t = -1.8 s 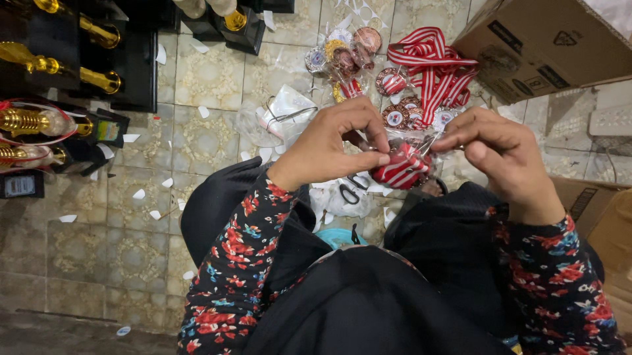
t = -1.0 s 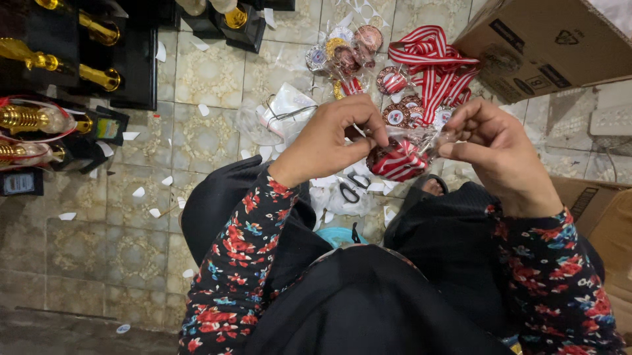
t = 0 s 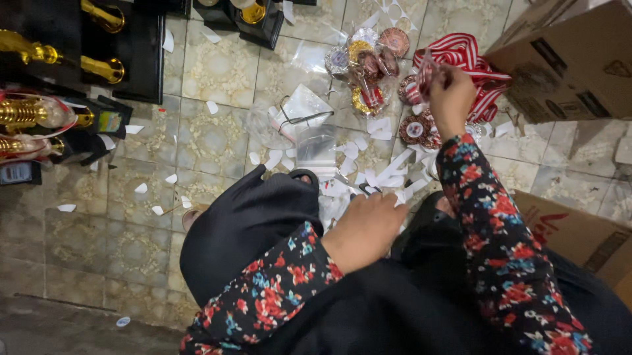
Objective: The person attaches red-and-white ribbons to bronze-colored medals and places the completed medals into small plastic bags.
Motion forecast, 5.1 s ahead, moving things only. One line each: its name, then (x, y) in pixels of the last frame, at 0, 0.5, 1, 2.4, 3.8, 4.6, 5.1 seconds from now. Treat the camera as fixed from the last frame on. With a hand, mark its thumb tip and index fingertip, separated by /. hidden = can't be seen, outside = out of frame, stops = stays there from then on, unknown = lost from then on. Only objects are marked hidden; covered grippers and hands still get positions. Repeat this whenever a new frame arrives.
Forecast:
bagged bronze medal with folded ribbon: (430, 75) (380, 56) stops
bronze medal with red-and-white ribbon: (414, 129) (414, 129) (414, 130) (562, 64) (377, 125) (409, 126) (394, 174)
left hand: (390, 231)/(401, 215) (393, 214)/(399, 208) (394, 212)/(398, 212) (437, 183)/(431, 133) (235, 83)/(240, 61) (179, 76)/(180, 52) (194, 81)/(198, 60)
right hand: (438, 76)/(439, 67) (362, 76)/(361, 73) (406, 148)/(418, 131) outside (537, 218)/(510, 175) outside outside

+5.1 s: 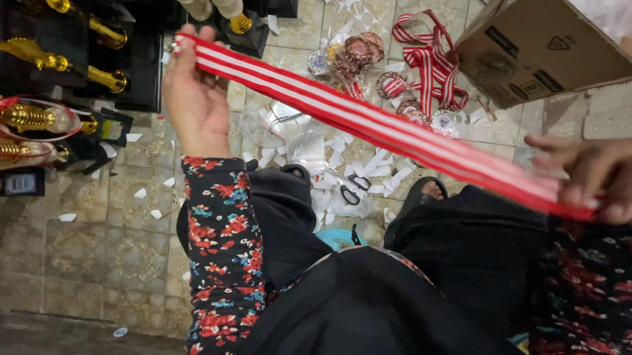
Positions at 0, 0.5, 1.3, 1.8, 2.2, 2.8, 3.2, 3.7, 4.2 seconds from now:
bronze medal with red-and-white ribbon: (365, 122) (355, 121) (391, 135) (346, 113) (343, 105) (332, 111) (318, 114) (349, 137) (373, 130)
left hand: (188, 43)/(191, 30) (317, 64)/(329, 50) (396, 114)/(407, 114) (316, 71)/(323, 53) (300, 66)/(308, 49) (286, 64)/(298, 49) (269, 61)/(280, 46) (331, 77)/(347, 69) (366, 91)/(378, 82)
right hand: (617, 213)/(608, 213) (418, 179)/(391, 165) (395, 100)/(409, 89) (375, 151)/(372, 139) (374, 153)/(389, 129) (379, 145)/(392, 167) (379, 180)/(396, 177) (381, 217)/(377, 213) (386, 188)/(382, 186)

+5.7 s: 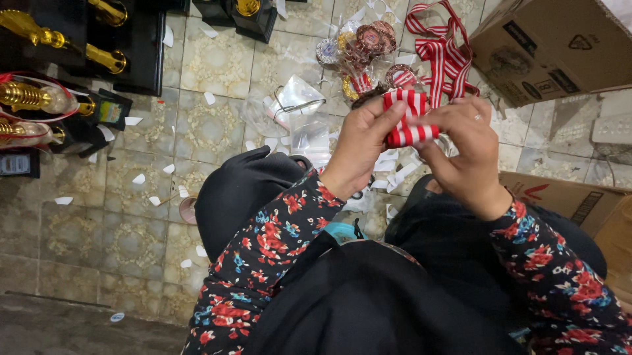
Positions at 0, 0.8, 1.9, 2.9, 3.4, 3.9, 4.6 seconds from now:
bronze medal with red-and-white ribbon: (403, 113) (415, 108) (481, 66) (481, 96) (434, 139) (425, 136) (415, 152)
left hand: (404, 101)/(411, 104) (435, 120)/(418, 133) (428, 142)/(421, 154) (408, 134)/(402, 133) (414, 152)/(419, 141) (406, 145)/(419, 134) (418, 149)/(421, 136)
right hand: (412, 141)/(416, 123) (421, 121)/(444, 94) (479, 96)/(503, 71) (474, 123)/(495, 99) (442, 152)/(459, 142) (425, 153)/(427, 140) (419, 157)/(425, 107)

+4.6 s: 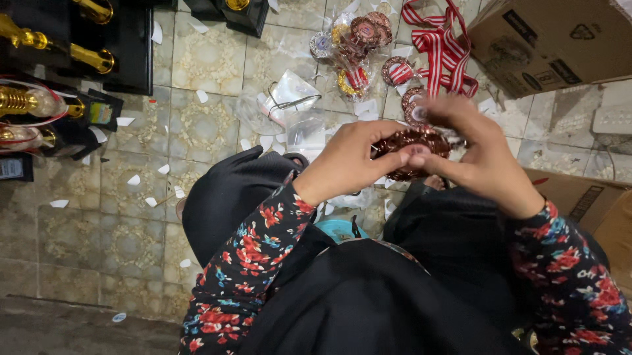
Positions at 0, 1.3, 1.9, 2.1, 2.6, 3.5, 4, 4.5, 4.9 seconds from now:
bronze medal with red-and-white ribbon: (410, 154) (456, 116) (465, 119) (463, 117) (537, 102) (486, 111) (454, 162) (463, 147) (467, 131)
small clear plastic bag: (305, 132) (312, 133) (318, 144) (320, 144) (315, 128) (419, 40) (455, 118) (416, 119) (427, 145)
left hand: (412, 151)/(416, 137) (304, 115)/(299, 100) (316, 120)/(312, 121) (321, 119)/(313, 120) (308, 108)/(310, 104) (375, 44)/(392, 4) (417, 123)/(404, 50) (410, 129)/(406, 130) (415, 146)/(415, 132)
right hand: (413, 159)/(419, 107) (458, 110)/(472, 108) (466, 115)/(479, 109) (464, 114)/(475, 107) (544, 102)/(527, 109) (487, 105)/(479, 92) (447, 161)/(455, 154) (457, 147)/(463, 139) (462, 130)/(478, 121)

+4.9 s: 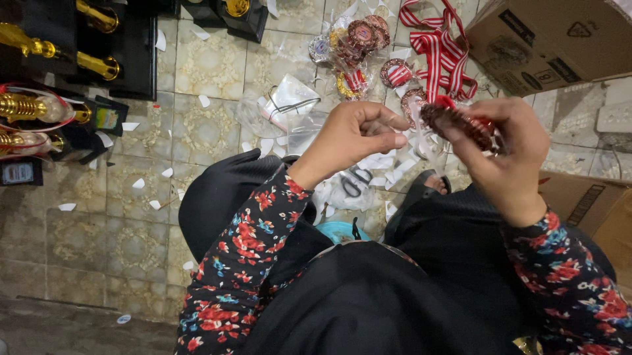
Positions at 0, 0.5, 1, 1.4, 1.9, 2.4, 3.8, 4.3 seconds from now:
bronze medal with red-and-white ribbon: (458, 126) (436, 130) (422, 143) (414, 150) (418, 111) (396, 139) (397, 166) (396, 165)
small clear plastic bag: (419, 141) (393, 154) (387, 153) (389, 154) (401, 128) (400, 129) (400, 149) (400, 150)
left hand: (407, 142)/(407, 129) (395, 144)/(403, 136) (395, 146)/(397, 141) (399, 144)/(400, 139) (400, 126)/(400, 117) (401, 124)/(406, 111) (389, 129)/(408, 120) (397, 127)/(421, 121)
right hand: (453, 126)/(469, 116) (440, 134)/(434, 135) (422, 152)/(413, 155) (411, 162)/(412, 156) (433, 139)/(455, 93) (415, 143)/(425, 120) (407, 169)/(405, 139) (415, 161)/(416, 155)

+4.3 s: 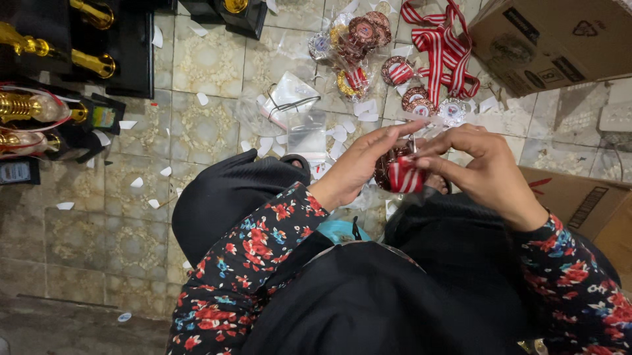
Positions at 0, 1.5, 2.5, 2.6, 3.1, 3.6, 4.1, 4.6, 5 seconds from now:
bronze medal with red-and-white ribbon: (399, 169) (397, 158) (399, 171) (400, 171) (400, 172) (355, 118) (379, 143) (392, 153) (394, 157)
small clear plastic bag: (403, 153) (405, 140) (406, 156) (406, 157) (406, 160) (355, 98) (379, 127) (393, 139) (396, 144)
left hand: (400, 130)/(424, 123) (390, 121)/(398, 113) (405, 147)/(410, 148) (407, 150)/(411, 150) (411, 140)/(418, 146) (321, 71)/(336, 70) (358, 94)/(370, 97) (384, 117)/(390, 102) (381, 119)/(394, 112)
right hand: (418, 165)/(420, 159) (450, 125)/(444, 125) (415, 140)/(420, 143) (417, 140)/(424, 142) (460, 127)/(463, 127) (474, 125)/(476, 109) (422, 139)/(418, 114) (436, 123)/(424, 115) (442, 133)/(434, 117)

